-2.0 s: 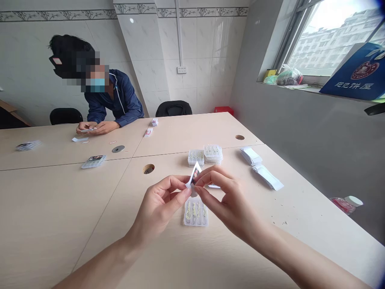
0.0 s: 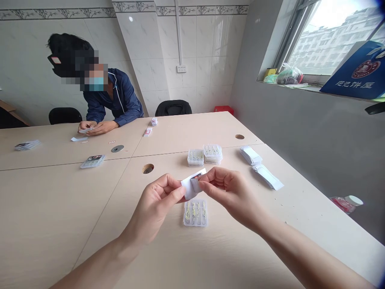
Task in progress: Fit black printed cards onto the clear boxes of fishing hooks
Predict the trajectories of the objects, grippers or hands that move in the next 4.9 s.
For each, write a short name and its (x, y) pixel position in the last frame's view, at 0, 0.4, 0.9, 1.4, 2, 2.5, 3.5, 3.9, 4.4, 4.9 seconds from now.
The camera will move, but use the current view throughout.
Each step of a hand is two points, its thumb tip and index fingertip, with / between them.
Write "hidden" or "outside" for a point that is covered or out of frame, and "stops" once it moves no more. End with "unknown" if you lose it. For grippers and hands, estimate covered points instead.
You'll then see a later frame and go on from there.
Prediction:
black printed sticker card: (196, 181) (197, 181) (196, 179) (196, 178) (196, 178) (197, 177) (197, 176) (199, 173) (200, 170) (199, 169)
white sticker backing paper: (189, 186) (189, 186) (187, 185) (185, 185) (183, 183) (182, 183) (181, 182) (181, 178) (181, 175) (180, 175)
left hand: (185, 186)/(181, 196) (185, 185)/(180, 195) (182, 184)/(177, 194) (180, 182)/(175, 192) (179, 182)/(171, 193) (177, 182)/(170, 192) (174, 180)/(165, 190) (173, 175)/(169, 185) (172, 172)/(173, 181) (171, 171)/(174, 177)
right hand: (201, 183)/(201, 190) (201, 181)/(204, 189) (201, 178)/(202, 187) (203, 175)/(204, 184) (204, 172)/(206, 183) (206, 170)/(209, 182) (208, 167)/(208, 180) (211, 165)/(208, 178) (213, 163)/(207, 173) (212, 163)/(208, 175)

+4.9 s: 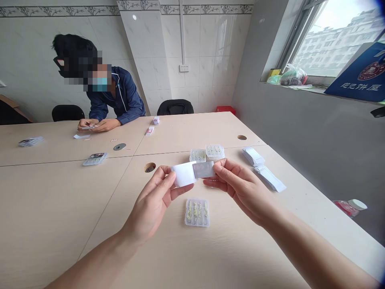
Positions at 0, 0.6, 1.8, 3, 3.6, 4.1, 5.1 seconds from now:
black printed sticker card: (203, 169) (204, 170) (206, 169) (211, 169) (213, 168) (217, 167) hidden
white sticker backing paper: (183, 174) (183, 174) (183, 174) (184, 175) (184, 174) (184, 173) (277, 185)
left hand: (175, 170)/(178, 176) (173, 170)/(179, 174) (171, 170)/(180, 173) (170, 171)/(179, 174) (170, 170)/(180, 172) (169, 171)/(184, 168) (272, 180)/(269, 177)
right hand: (217, 164)/(213, 175) (219, 163)/(212, 173) (221, 161)/(213, 171) (227, 161)/(213, 166) (230, 159)/(215, 167) (233, 158)/(215, 166) unknown

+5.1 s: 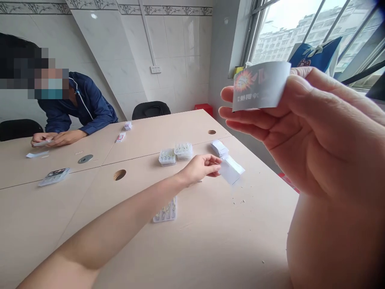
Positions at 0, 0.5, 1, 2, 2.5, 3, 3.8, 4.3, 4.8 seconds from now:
black printed sticker card: (260, 85) (318, 59) (270, 82) (151, 159) (148, 167) (150, 168) (166, 168) (167, 162) (166, 139)
white sticker backing paper: (230, 170) (222, 148) (216, 146) stops
clear box of fishing hooks: (166, 210) (166, 210) (166, 210) (166, 210) (166, 210) (166, 210) (166, 210) (167, 210) (163, 171)
left hand: (221, 167)/(222, 165) (228, 157)/(229, 152) unknown

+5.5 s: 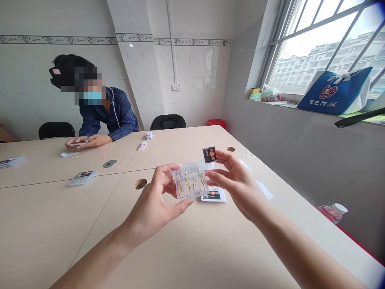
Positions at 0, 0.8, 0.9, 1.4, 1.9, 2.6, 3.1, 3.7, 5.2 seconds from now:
black printed sticker card: (209, 154) (211, 152) (211, 152) (209, 151) (210, 153) (208, 154) (206, 154) (205, 155) (215, 143)
left hand: (191, 199)/(178, 170) (191, 201)/(173, 175) (192, 201)/(174, 176) (191, 201)/(172, 177) (193, 203)/(174, 178) (192, 203)/(172, 178) (191, 204)/(171, 179) (189, 203)/(170, 178) (188, 191)/(176, 167)
right hand: (210, 169)/(212, 154) (207, 173)/(212, 154) (207, 173)/(212, 154) (208, 173)/(213, 154) (206, 173)/(212, 155) (206, 173)/(211, 155) (204, 174)/(210, 155) (204, 174)/(209, 156) (206, 174)/(219, 144)

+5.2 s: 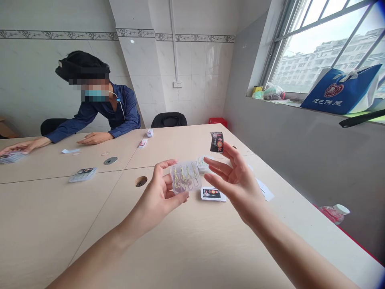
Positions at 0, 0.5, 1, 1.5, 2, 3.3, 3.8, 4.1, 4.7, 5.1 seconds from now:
black printed sticker card: (217, 142) (204, 151) (201, 152) (204, 150) (202, 155) (209, 184) (210, 186) (204, 191) (208, 185) (204, 192)
clear box of fishing hooks: (186, 177) (203, 195) (200, 198) (203, 197) (201, 199) (172, 177) (191, 190) (194, 196) (195, 195) (197, 198)
left hand: (188, 191)/(176, 166) (197, 198)/(196, 174) (188, 190)/(190, 191) (182, 182)/(177, 192) (192, 184)/(215, 184) (177, 176)/(188, 169) (176, 175)/(198, 167) (180, 180)/(202, 175) (180, 180)/(197, 170) (183, 183)/(201, 174)
right hand: (207, 173)/(220, 143) (197, 182)/(209, 151) (193, 187)/(206, 151) (195, 186)/(209, 149) (196, 187)/(208, 152) (206, 176)/(211, 185) (204, 180)/(207, 186) (199, 187)/(203, 190) (203, 182)/(207, 185) (201, 186)/(204, 193)

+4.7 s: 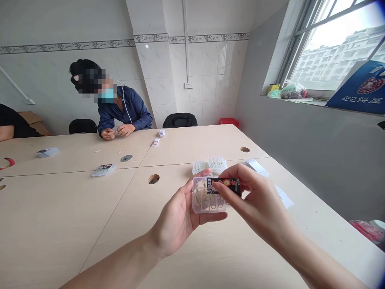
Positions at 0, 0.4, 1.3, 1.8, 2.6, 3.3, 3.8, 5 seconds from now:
black printed sticker card: (223, 186) (219, 193) stops
clear box of fishing hooks: (209, 195) (212, 199) (213, 201) stops
left hand: (194, 180)/(211, 170) (197, 183)/(215, 175) (197, 186)/(218, 177) (195, 186)/(218, 177) (196, 185)/(218, 175) (195, 187)/(220, 178) (195, 188)/(220, 178) (202, 199)/(219, 178)
right hand: (218, 183)/(223, 186) (216, 187)/(219, 194) (214, 186)/(217, 196) stops

